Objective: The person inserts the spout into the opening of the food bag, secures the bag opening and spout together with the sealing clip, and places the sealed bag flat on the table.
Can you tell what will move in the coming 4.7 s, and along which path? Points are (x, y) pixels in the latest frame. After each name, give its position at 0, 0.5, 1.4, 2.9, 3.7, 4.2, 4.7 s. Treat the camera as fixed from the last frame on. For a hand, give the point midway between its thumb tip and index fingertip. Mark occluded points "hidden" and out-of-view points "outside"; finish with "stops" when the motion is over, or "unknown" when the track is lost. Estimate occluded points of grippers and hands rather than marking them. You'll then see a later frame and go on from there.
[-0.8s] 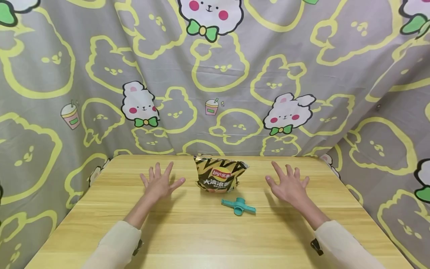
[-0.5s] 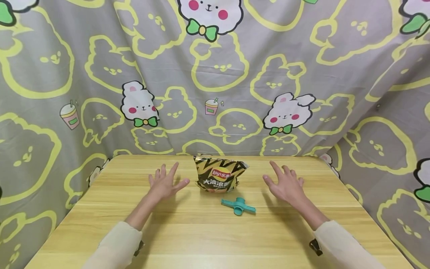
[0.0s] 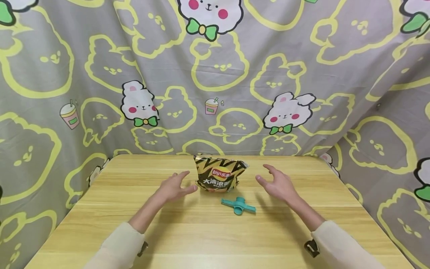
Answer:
teal capped spout: (239, 205) (239, 205) (239, 205) (240, 203) (239, 199) (240, 197) (240, 195)
teal sealing clip: (239, 207) (239, 207) (239, 207) (240, 205) (239, 202) (239, 200) (238, 197)
left hand: (192, 180) (201, 196) (224, 201) (231, 200) stops
right hand: (262, 171) (253, 181) (248, 201) (251, 208) (253, 207) (252, 204) (246, 197)

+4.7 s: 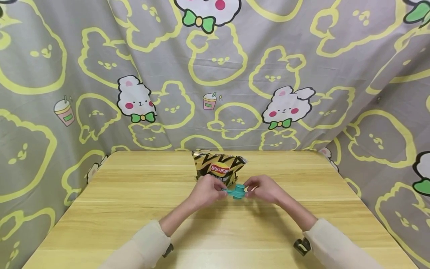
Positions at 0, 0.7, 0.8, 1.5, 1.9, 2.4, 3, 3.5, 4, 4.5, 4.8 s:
teal sealing clip: (237, 194) (235, 193) (235, 193) (236, 193) (236, 193) (236, 193) (236, 195) (236, 197) (235, 199) (234, 201) (234, 203)
left hand: (228, 195) (228, 195) (228, 195) (228, 194) (226, 194) (226, 194) (227, 198) (227, 199) (223, 203) (222, 207) (221, 207)
right hand: (245, 193) (237, 190) (237, 191) (239, 192) (239, 192) (239, 193) (240, 194) (240, 193) (242, 191) stops

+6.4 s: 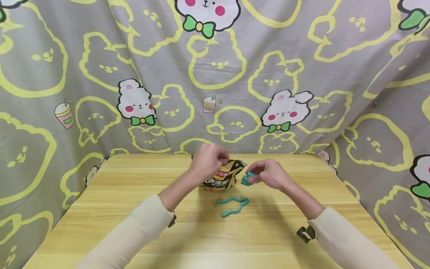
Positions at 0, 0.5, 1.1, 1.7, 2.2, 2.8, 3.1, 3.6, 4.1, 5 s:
teal capped spout: (248, 179) (251, 160) (244, 160) stops
right hand: (248, 178) (251, 159) (244, 160) (244, 162) (243, 165) (241, 165) (241, 163) (245, 163) (242, 194) (243, 210)

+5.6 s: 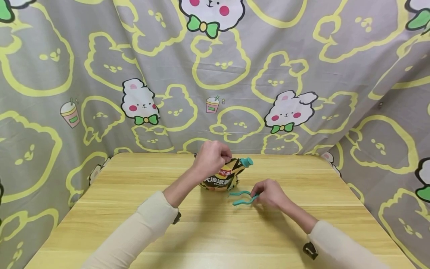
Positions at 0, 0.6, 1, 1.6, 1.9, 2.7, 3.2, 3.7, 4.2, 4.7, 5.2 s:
teal sealing clip: (243, 197) (263, 173) (256, 170) (245, 167) (241, 164) stops
right hand: (255, 202) (274, 181) (268, 178) (254, 176) (251, 173) (248, 167) stops

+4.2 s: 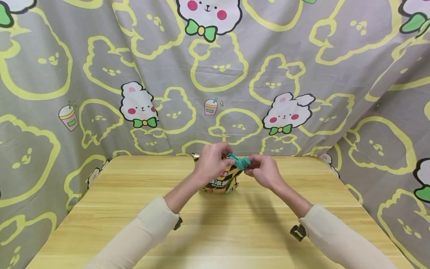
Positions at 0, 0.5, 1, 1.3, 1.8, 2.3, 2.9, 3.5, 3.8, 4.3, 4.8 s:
left hand: (235, 160) (235, 161) (234, 159) (234, 158) (233, 158) (234, 157) (236, 156) (207, 150) (193, 155) (196, 180) (203, 184)
right hand: (245, 168) (245, 169) (244, 169) (238, 167) (236, 166) (236, 165) (239, 163) (249, 167) (255, 174) (246, 180) (235, 180)

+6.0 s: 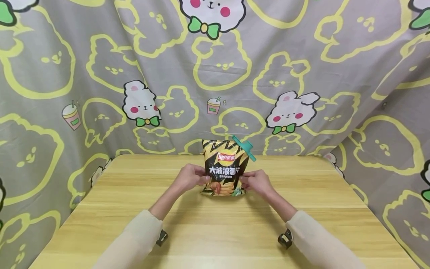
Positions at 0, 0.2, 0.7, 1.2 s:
black and yellow chip bag: (224, 168) (224, 169) (228, 177) (231, 185)
teal capped spout: (247, 146) (247, 145) (246, 151) (249, 162)
teal sealing clip: (245, 149) (244, 148) (245, 153) (247, 163)
left hand: (210, 178) (211, 178) (214, 180) (217, 186)
right hand: (241, 179) (242, 178) (247, 184) (250, 191)

